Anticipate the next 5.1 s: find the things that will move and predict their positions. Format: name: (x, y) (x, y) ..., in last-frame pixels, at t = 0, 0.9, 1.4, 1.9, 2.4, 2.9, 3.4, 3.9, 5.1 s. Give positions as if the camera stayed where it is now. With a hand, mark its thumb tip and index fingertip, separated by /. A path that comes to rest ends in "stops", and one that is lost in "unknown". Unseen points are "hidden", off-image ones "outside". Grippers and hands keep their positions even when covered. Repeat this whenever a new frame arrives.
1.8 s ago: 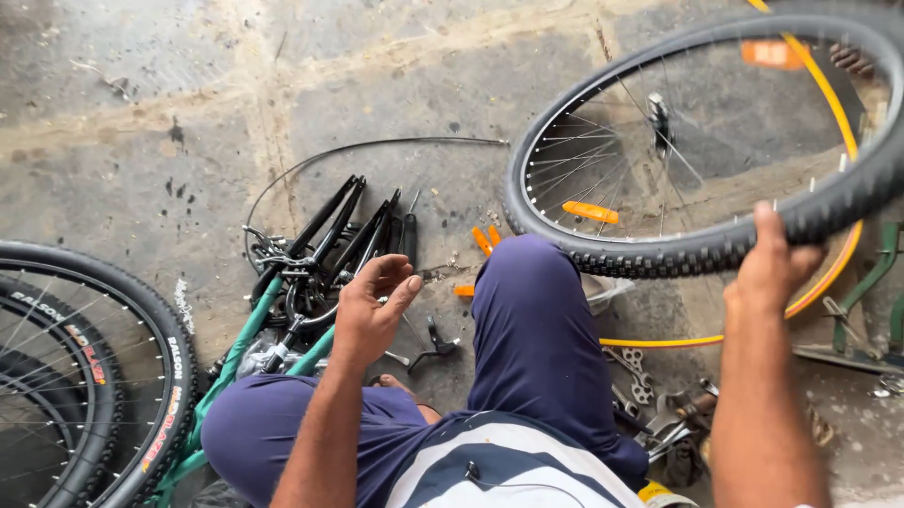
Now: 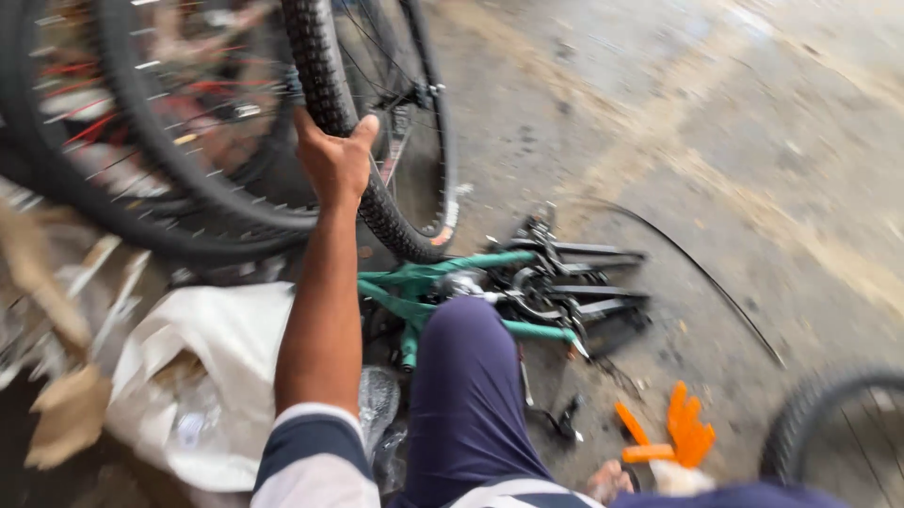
black knobby-tire bicycle wheel with silver axle: (379, 99) (704, 279) (693, 317) (686, 310) (670, 315) (665, 319) (650, 308) (653, 308) (645, 307)
left hand: (375, 122)/(321, 101) (666, 393)/(680, 375) (625, 442)/(644, 416) (614, 399)/(646, 390) (535, 286)/(537, 287) (614, 398)/(616, 377) (596, 406)/(604, 396) (609, 368)/(608, 361) (643, 376)/(639, 392)

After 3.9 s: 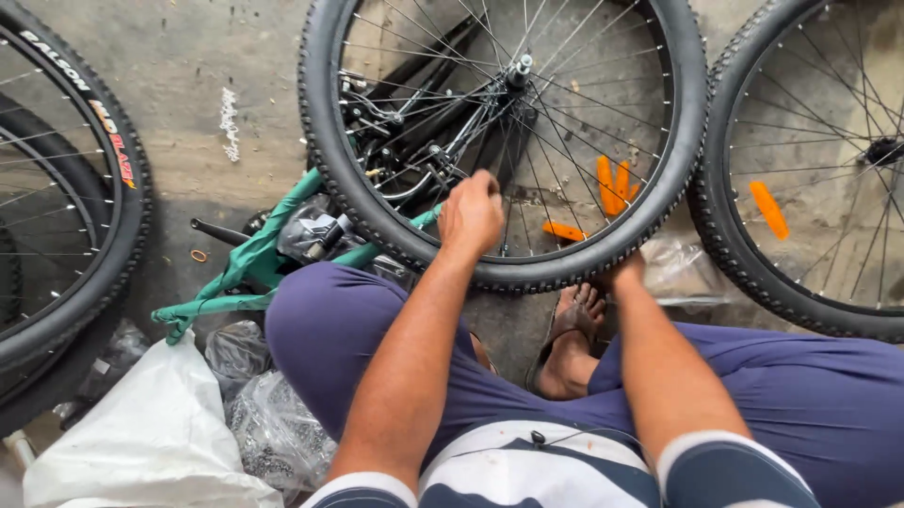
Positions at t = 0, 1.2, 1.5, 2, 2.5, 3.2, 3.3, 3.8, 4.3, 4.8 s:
orange spoke reflector: hidden (518, 231) (533, 220) (505, 211) (507, 219) (516, 225) (518, 222) (527, 219) (522, 226) (514, 223)
left hand: (498, 201)/(494, 191) (529, 196)/(537, 210) (482, 173)/(478, 176) (466, 172)/(460, 173) (478, 200)/(476, 185) (511, 239)/(507, 205) (509, 235)/(508, 205) (517, 233)/(516, 206) (519, 245)/(513, 212) (522, 249)/(517, 213)
right hand: (582, 248)/(595, 230) (542, 225)/(531, 193) (531, 238)/(541, 219) (511, 224)/(518, 211) (517, 230)/(517, 210) (681, 207)/(694, 203) (642, 241)/(650, 236) (537, 211)/(529, 188) (552, 347)/(536, 341) (513, 222)/(509, 216)

